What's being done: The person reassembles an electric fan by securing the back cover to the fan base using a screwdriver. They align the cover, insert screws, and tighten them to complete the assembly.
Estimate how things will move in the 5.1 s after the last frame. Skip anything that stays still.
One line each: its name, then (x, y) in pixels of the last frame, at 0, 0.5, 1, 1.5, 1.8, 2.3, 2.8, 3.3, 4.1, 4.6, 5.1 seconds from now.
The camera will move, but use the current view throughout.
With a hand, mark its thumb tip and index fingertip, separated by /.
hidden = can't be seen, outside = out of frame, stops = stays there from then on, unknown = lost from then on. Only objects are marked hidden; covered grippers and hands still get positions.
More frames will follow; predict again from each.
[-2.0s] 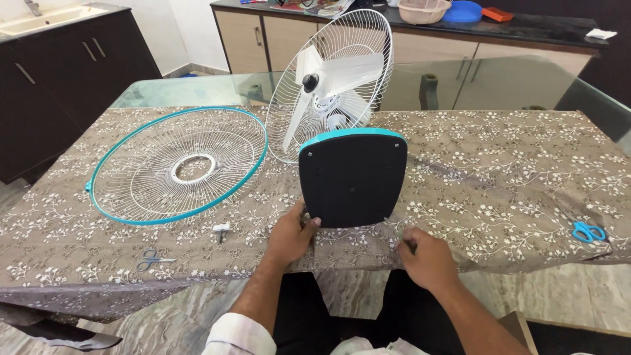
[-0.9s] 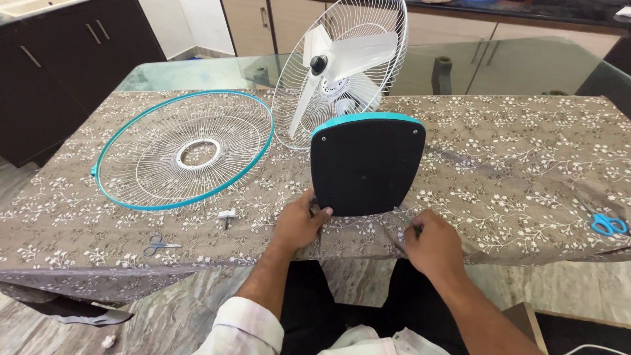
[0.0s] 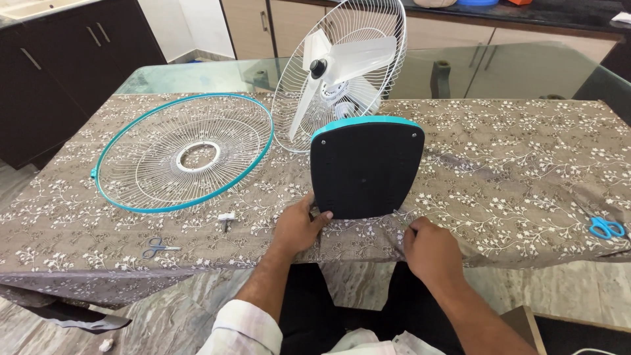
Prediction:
green-handled screwdriver: (412, 230) (411, 231) (412, 227) (411, 227) (408, 226) (408, 237) (407, 232) (410, 244) (408, 228) (413, 238) (413, 239)
right hand: (407, 231)/(413, 231) (406, 231)/(414, 224) (403, 229)/(403, 221) (404, 231)/(405, 221) (405, 228)/(406, 217) (403, 227)/(407, 220) (402, 229)/(406, 222) (403, 230)/(405, 227) (402, 231)/(405, 221) (406, 240)/(411, 230) (406, 241)/(411, 231)

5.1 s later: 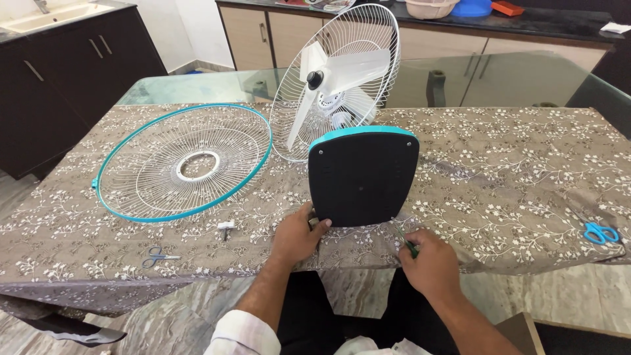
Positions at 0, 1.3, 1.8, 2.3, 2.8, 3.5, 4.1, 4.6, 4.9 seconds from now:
green-handled screwdriver: (410, 246) (408, 239) (410, 241) (408, 242) (409, 239) (423, 230) (425, 175) (424, 183) (428, 176)
left hand: (329, 221)/(319, 206) (328, 221)/(319, 203) (327, 221)/(319, 203) (326, 220)/(318, 202) (326, 220)/(317, 202) (325, 222)/(313, 195) (383, 174)/(384, 125) (386, 176)/(389, 131) (384, 179)/(397, 127)
right hand: (404, 248)/(409, 238) (405, 241)/(407, 234) (410, 234)/(407, 233) (413, 234)/(406, 231) (405, 233)/(407, 232) (424, 214)/(420, 218) (423, 182)/(425, 167) (415, 183)/(417, 171) (421, 175)/(425, 163)

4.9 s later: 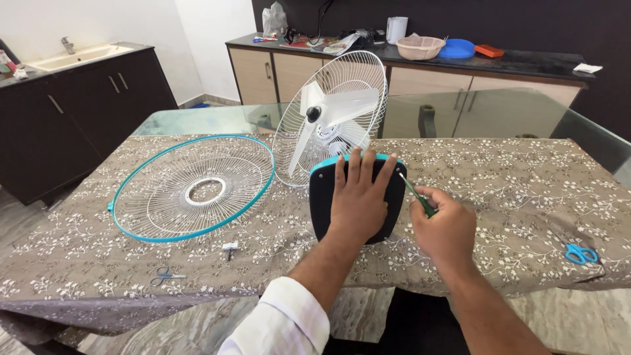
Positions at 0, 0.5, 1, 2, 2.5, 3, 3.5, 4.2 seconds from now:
green-handled screwdriver: (421, 199) (422, 195) (423, 194) (418, 192) (403, 197) (369, 202) (334, 220) (320, 214)
left hand: (381, 202)/(391, 155) (385, 202)/(393, 153) (386, 202)/(393, 155) (389, 205)/(392, 155) (393, 200)/(393, 155) (361, 224)/(352, 207) (338, 243)/(344, 231) (327, 226)/(325, 211)
right hand: (415, 199)/(418, 188) (415, 196)/(417, 181) (415, 196)/(418, 180) (414, 190)/(415, 183) (408, 189)/(398, 190) (371, 210)/(363, 203) (330, 216)/(337, 213) (339, 201)/(334, 158)

